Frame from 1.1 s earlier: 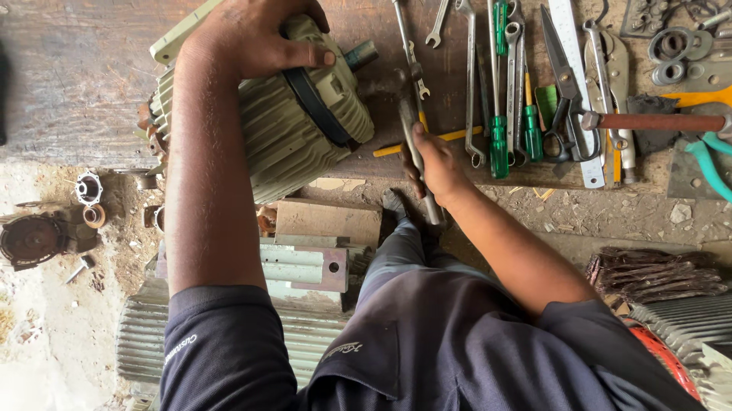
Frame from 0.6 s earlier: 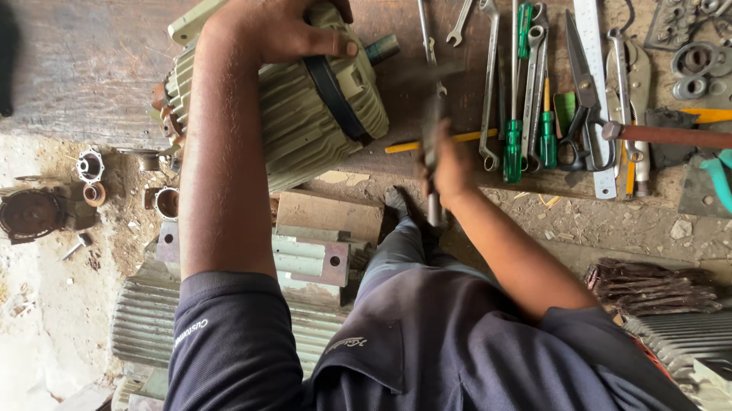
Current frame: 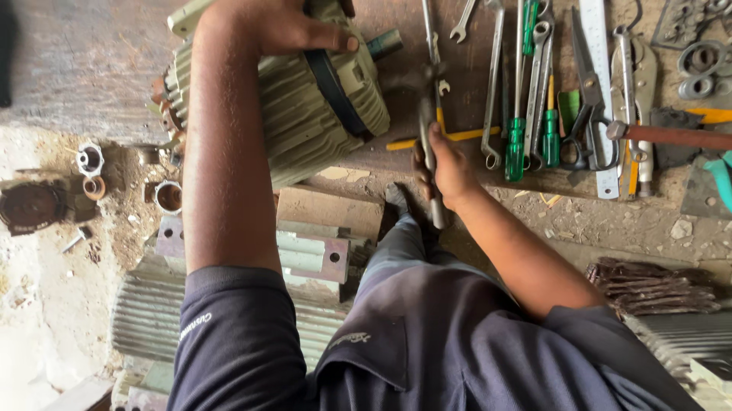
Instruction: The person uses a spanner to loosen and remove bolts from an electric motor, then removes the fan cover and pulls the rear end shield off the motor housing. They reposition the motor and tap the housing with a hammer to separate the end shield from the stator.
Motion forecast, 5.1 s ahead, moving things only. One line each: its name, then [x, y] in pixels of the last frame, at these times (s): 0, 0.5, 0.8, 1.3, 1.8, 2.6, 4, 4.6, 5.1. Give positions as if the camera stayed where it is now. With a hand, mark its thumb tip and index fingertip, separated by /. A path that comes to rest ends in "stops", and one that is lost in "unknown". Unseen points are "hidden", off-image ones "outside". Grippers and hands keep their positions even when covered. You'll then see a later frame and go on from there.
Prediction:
metal-handled hammer: [428, 135] [423, 134] [435, 136] [453, 147] [434, 153] [451, 162] [437, 118] [439, 123] [439, 127]
left hand: [350, 46]/[332, 9] [349, 49]/[340, 7] [352, 49]/[339, 8] [342, 51]/[322, 12] [339, 54]/[328, 13] outside/[335, 7] [331, 4]/[343, 3] [322, 4]/[340, 5] [319, 4]/[343, 1]
right hand: [444, 123]/[426, 155] [448, 118]/[424, 149] [448, 123]/[430, 155] [464, 146]/[444, 163] [449, 150]/[432, 169] [456, 171]/[443, 177] [441, 129]/[430, 147] [445, 131]/[429, 153] [435, 138]/[426, 152]

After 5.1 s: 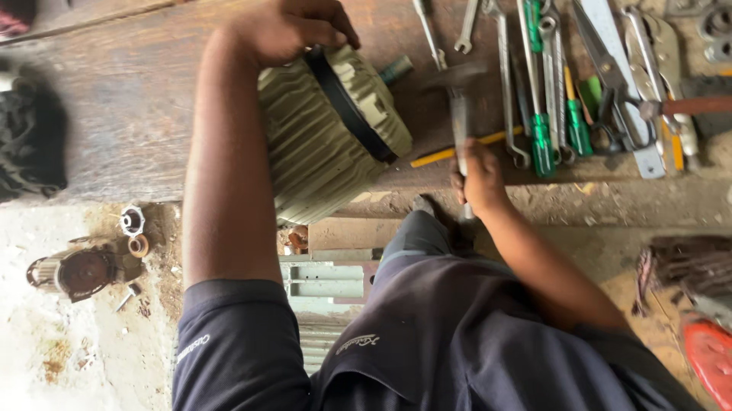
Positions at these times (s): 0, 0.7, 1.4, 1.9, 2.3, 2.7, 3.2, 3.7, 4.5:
metal-handled hammer: [461, 135] [449, 140] [461, 133] [449, 145] [446, 150] [451, 139] [494, 120] [473, 137] [455, 144]
left hand: [331, 44]/[352, 37] [337, 39]/[354, 36] [347, 36]/[362, 31] [348, 34]/[364, 30] [350, 36]/[364, 34] [342, 34]/[355, 26] [337, 33]/[358, 27] [342, 36]/[353, 34] [348, 23]/[359, 22]
right hand: [460, 146]/[452, 161] [454, 144]/[447, 163] [466, 139]/[453, 160] [449, 144]/[446, 166] [466, 137]/[456, 160] [462, 141]/[452, 162] [499, 127]/[481, 148] [475, 137]/[456, 163] [459, 146]/[447, 165]

